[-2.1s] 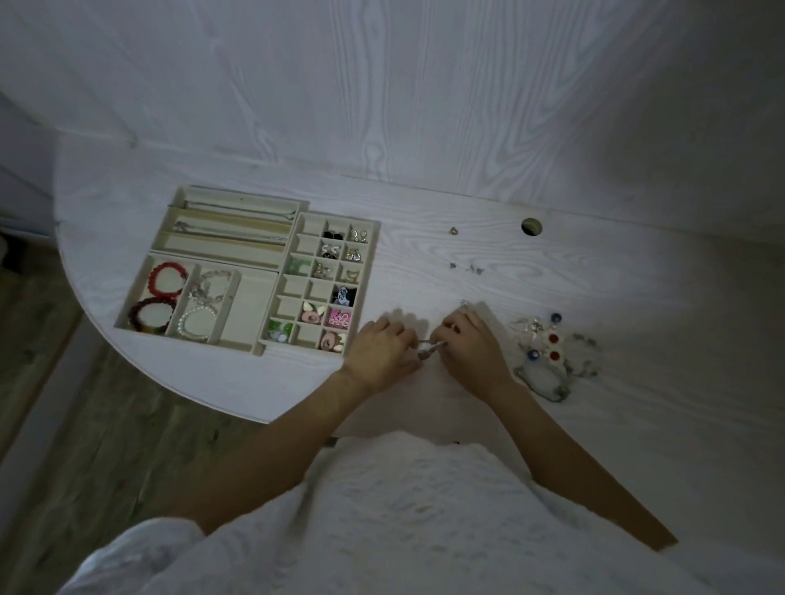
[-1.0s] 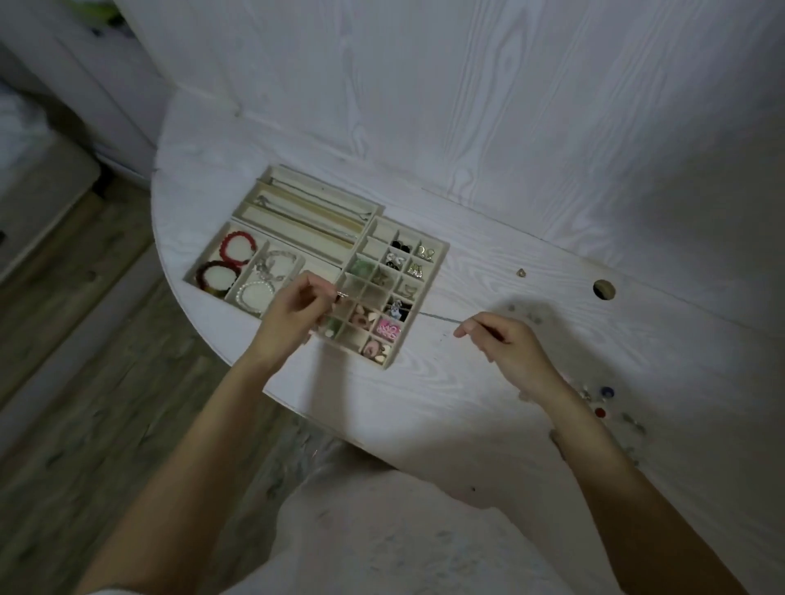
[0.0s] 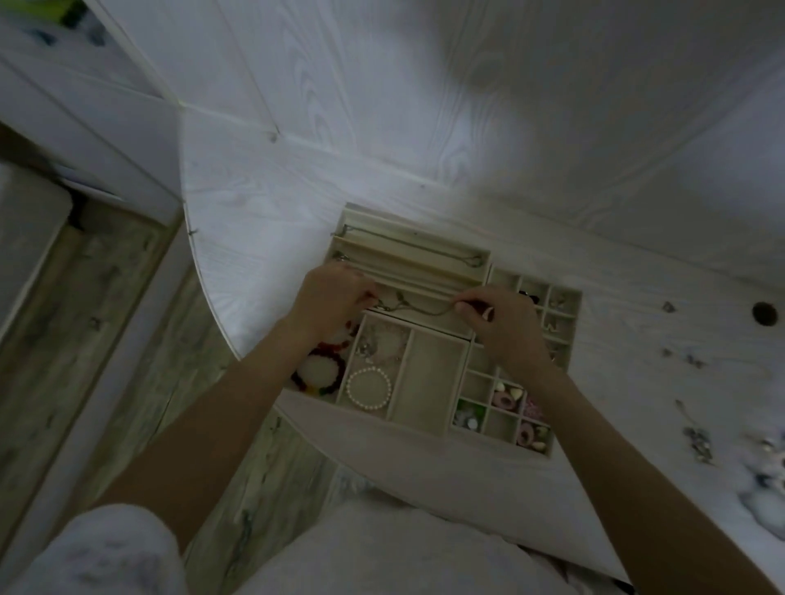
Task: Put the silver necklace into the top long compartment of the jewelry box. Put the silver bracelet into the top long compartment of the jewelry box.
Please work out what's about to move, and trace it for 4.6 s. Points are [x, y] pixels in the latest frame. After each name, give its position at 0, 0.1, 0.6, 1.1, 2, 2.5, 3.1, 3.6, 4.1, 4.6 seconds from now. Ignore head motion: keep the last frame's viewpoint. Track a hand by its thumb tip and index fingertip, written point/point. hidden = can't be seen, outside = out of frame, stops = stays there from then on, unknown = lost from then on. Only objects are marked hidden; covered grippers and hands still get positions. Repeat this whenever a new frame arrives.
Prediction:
silver pendant necklace: [415, 308] [417, 308] [397, 298] stops
thin silver chain bracelet: [698, 440] [698, 440] [698, 440] [698, 440] [698, 440] [698, 440] [698, 440] [698, 440] [694, 456] [659, 433]
left hand: [369, 313]/[370, 306] [373, 318]/[377, 311] [326, 283]/[323, 287] [324, 283]/[338, 293] [324, 287]/[324, 289] [318, 283]/[320, 281] [398, 297]/[400, 295] [651, 417]/[656, 413] [692, 462]/[686, 451] [631, 458]/[631, 446]
right hand: [459, 301]/[453, 300] [459, 301]/[454, 301] [457, 303]/[449, 292] [454, 322]/[453, 327] [461, 316]/[463, 319] [467, 319]/[468, 319] [525, 321]/[524, 307] [724, 475]/[724, 457] [775, 468]/[754, 453] [704, 429]/[705, 430]

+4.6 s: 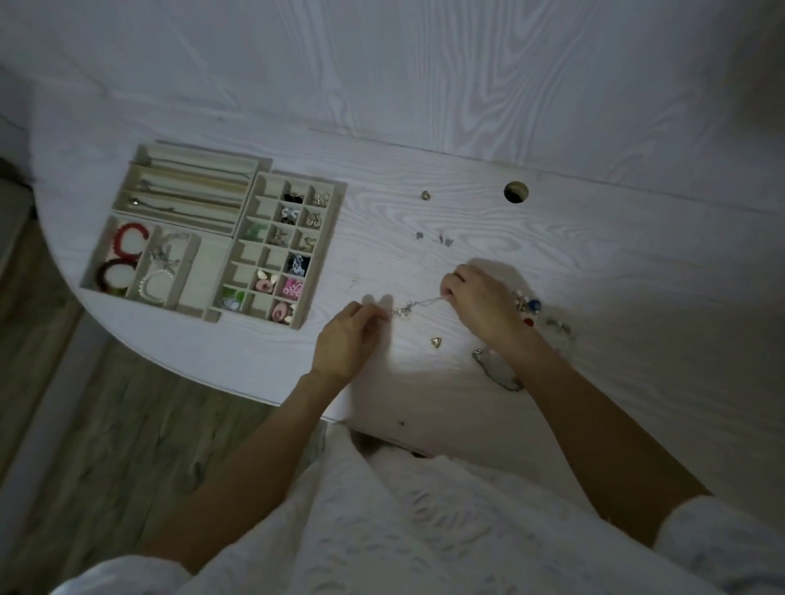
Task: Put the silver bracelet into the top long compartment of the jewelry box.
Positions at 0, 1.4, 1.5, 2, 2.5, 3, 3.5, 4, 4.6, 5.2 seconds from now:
thin silver chain bracelet: [411, 307] [428, 326] [425, 334] [268, 297] [133, 222] [169, 215] [172, 217] [178, 219] [172, 219] [166, 215]
left hand: [377, 327]/[382, 318] [370, 324]/[376, 314] [368, 336]/[366, 329] [225, 308]/[229, 301] [87, 215]/[82, 208] [124, 209]/[124, 204] [123, 209]/[124, 202] [128, 213]/[129, 211] [126, 203]/[126, 202] [307, 284]/[323, 276]
right hand: [455, 301]/[450, 299] [494, 337]/[488, 327] [493, 348]/[491, 339] [360, 288]/[347, 279] [210, 224]/[192, 217] [228, 227]/[224, 224] [234, 229]/[231, 223] [240, 236]/[232, 233] [235, 222]/[231, 219] [418, 335]/[414, 330]

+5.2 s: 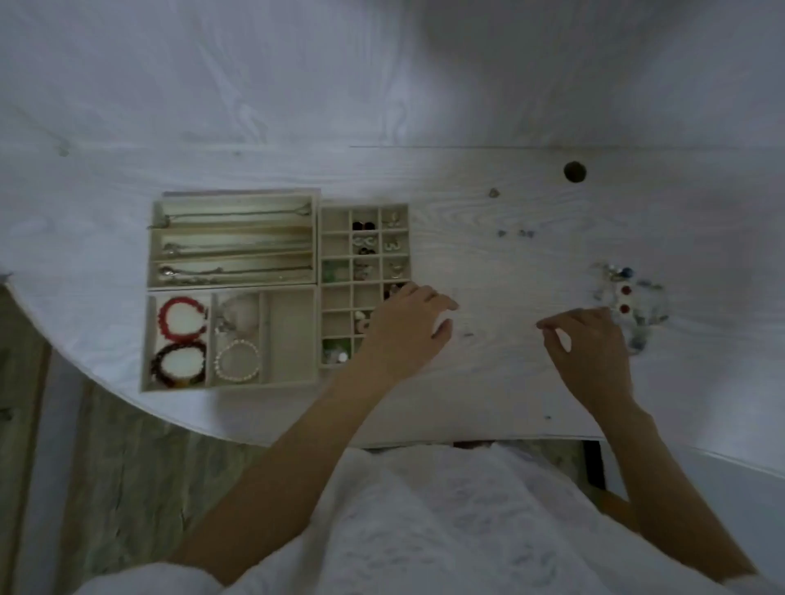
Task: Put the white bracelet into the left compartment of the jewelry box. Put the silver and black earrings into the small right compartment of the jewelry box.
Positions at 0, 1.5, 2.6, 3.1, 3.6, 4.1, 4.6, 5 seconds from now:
white translucent bead bracelet: hidden [627, 276] [296, 319] [285, 303] stops
silver and black triangular earring: [493, 193] [493, 193] [493, 193] [493, 193] [493, 193] [493, 193] [493, 193] [469, 215]
left hand: [448, 314]/[454, 301] [631, 268]/[631, 276] [283, 345]/[276, 322] [278, 334]/[281, 324] [273, 337]/[280, 329] [304, 315]/[308, 304] [419, 302]/[404, 276] [410, 302]/[404, 275]
right hand: [552, 331]/[545, 328] [662, 269]/[652, 276] [302, 306]/[303, 302] [306, 335]/[306, 324] [298, 326]/[313, 314] [344, 298]/[337, 293] [512, 200]/[507, 187] [481, 216]/[484, 222]

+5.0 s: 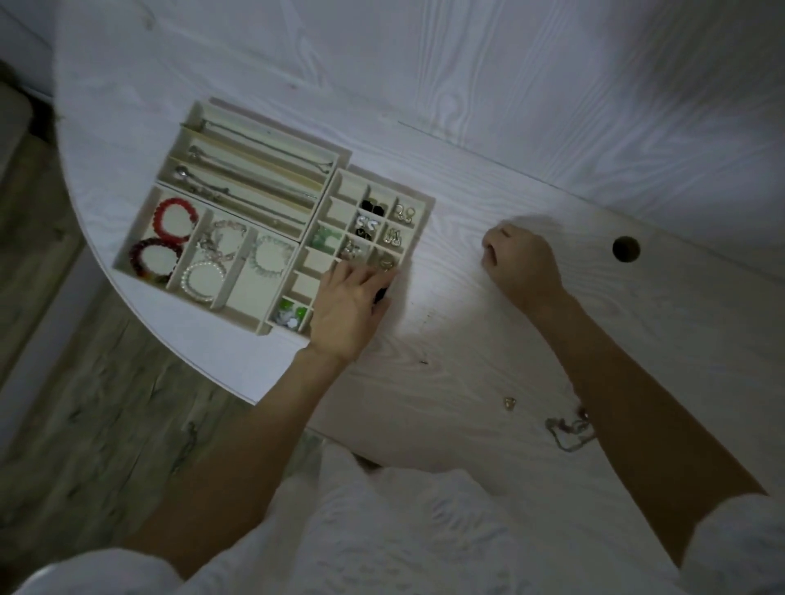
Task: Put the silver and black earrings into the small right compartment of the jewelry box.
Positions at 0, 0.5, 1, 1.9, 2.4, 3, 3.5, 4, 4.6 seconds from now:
silver and black triangular earring: [487, 244] [396, 227] [342, 213] [340, 217] stops
small silver stud earring: [543, 292] [543, 292] [543, 292] [543, 292] [543, 292] [543, 292] [531, 301] [518, 310] [506, 311]
left hand: [382, 302]/[387, 273] [291, 268]/[283, 250] [296, 270]/[290, 256] [294, 270]/[290, 253] [294, 270]/[290, 253] [296, 268]/[293, 255] [391, 302]/[395, 269] stops
right hand: [498, 251]/[498, 257] [406, 227]/[396, 224] [354, 205]/[355, 201] [340, 204]/[344, 209] [341, 201]/[345, 203] [356, 204]/[366, 211] [545, 302]/[553, 289] [522, 315]/[518, 312] [511, 317]/[507, 311]

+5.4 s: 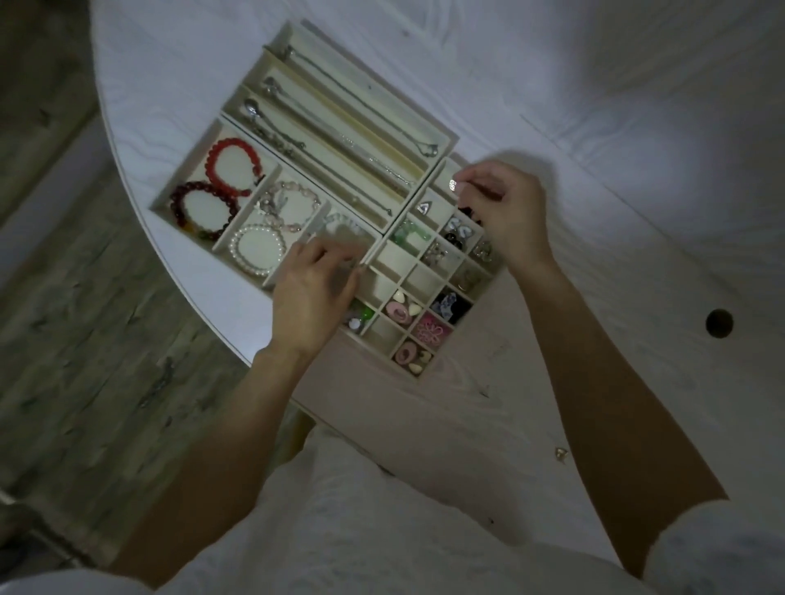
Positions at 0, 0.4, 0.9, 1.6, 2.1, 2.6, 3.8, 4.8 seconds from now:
small silver stud earring: [454, 184] [445, 182] hidden hidden hidden [435, 186] stops
left hand: [358, 265]/[355, 253] [360, 264]/[359, 251] [358, 265]/[359, 250] [358, 266]/[359, 249] [358, 265]/[359, 249] [357, 265]/[360, 248] [360, 268]/[363, 254] [378, 272]/[383, 253]
right hand: [458, 187]/[454, 179] [447, 177]/[445, 165] [457, 174]/[456, 174] [446, 176]/[456, 174] [451, 179]/[452, 175] [454, 182]/[456, 177] [456, 168]/[455, 169] [516, 203]/[517, 200]

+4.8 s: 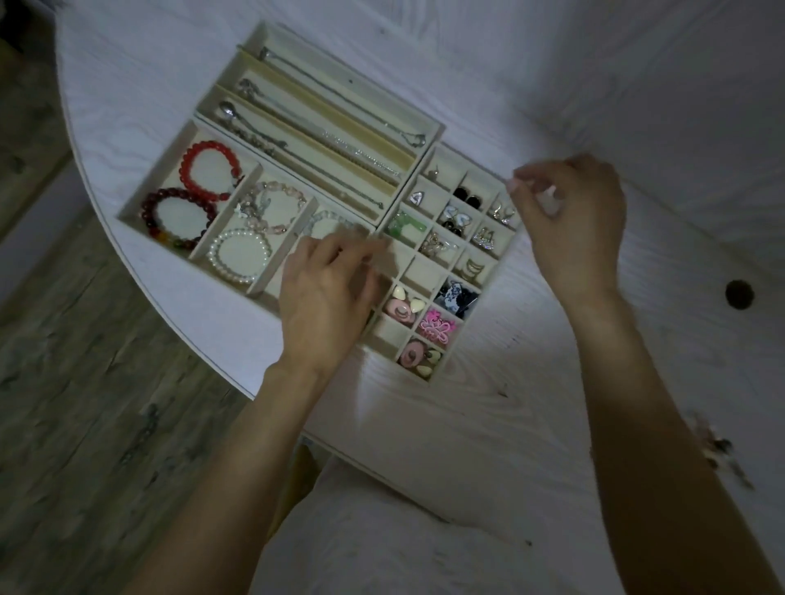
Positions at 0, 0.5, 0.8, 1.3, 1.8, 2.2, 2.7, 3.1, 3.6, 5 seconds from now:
small silver stud earring: hidden [592, 322] [600, 305] [625, 274] [444, 171] [445, 180] stops
small dark silver earring: hidden [615, 308] hidden hidden hidden hidden hidden hidden hidden [528, 264]
left hand: [375, 263]/[378, 244] [479, 279]/[484, 261] [478, 298]/[491, 272] [479, 285]/[481, 266] [358, 265]/[359, 242] [358, 263]/[359, 241] [357, 260]/[358, 239] [357, 260]/[357, 239] [357, 255]/[358, 237] [394, 267]/[396, 251]
right hand: [518, 172]/[517, 173] [601, 316]/[619, 299] [601, 307]/[602, 308] [633, 273]/[624, 271] [445, 167]/[442, 162] [466, 150]/[461, 157] [463, 161]/[454, 177] [451, 156]/[444, 162] [532, 173]/[526, 169] [531, 267]/[529, 254]

